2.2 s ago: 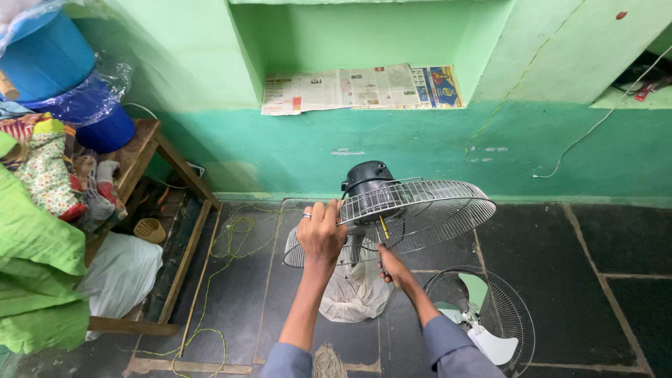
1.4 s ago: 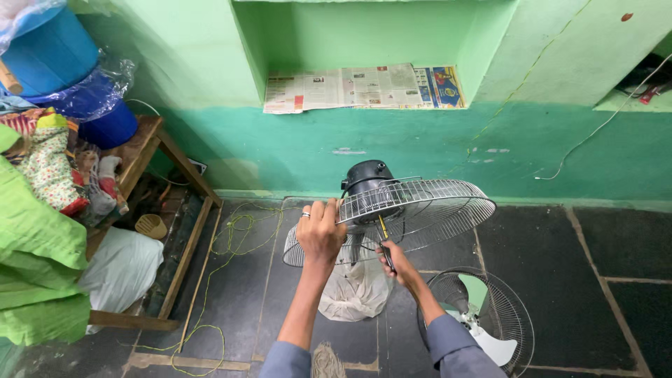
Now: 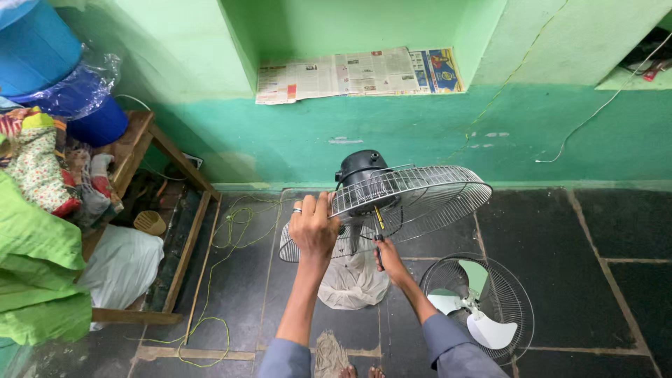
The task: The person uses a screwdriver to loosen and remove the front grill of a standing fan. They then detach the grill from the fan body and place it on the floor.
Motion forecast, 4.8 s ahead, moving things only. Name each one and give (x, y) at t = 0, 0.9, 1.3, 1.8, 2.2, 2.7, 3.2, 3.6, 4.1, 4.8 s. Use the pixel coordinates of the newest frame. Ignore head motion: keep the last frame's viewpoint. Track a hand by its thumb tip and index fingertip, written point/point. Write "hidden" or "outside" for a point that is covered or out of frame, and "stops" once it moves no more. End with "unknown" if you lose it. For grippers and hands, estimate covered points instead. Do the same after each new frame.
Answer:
right hand: (377, 238)/(371, 239) (377, 238)/(371, 238) (377, 239)/(372, 240) (377, 239)/(372, 241) (382, 239)/(387, 236) (374, 236)/(378, 237) (371, 246)/(370, 242) (374, 236)/(376, 246) (371, 242)/(381, 240) (372, 234)/(375, 241)

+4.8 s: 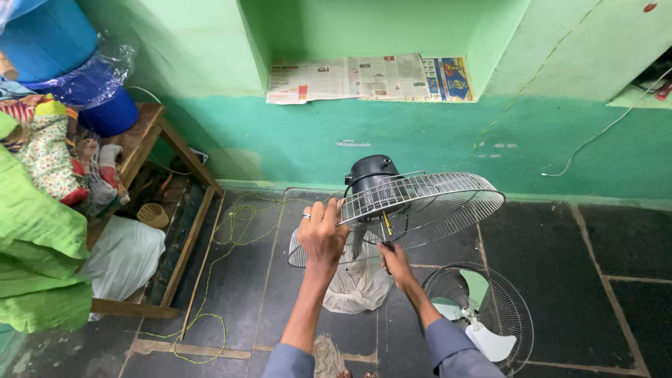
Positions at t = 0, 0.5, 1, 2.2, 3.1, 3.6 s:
black-handled screwdriver: (386, 244) (383, 257) (379, 254) (402, 323) outside outside
silver wire fan grill: (397, 211) (398, 209) (403, 206) (400, 227) (480, 323) outside
left hand: (336, 208)/(335, 200) (337, 208)/(337, 201) (338, 210)/(338, 200) (349, 220)/(345, 214) (441, 294)/(444, 283) (473, 348)/(489, 333)
right hand: (377, 242)/(379, 248) (378, 234)/(379, 233) (381, 221)/(380, 224) (410, 285)/(403, 286) outside outside

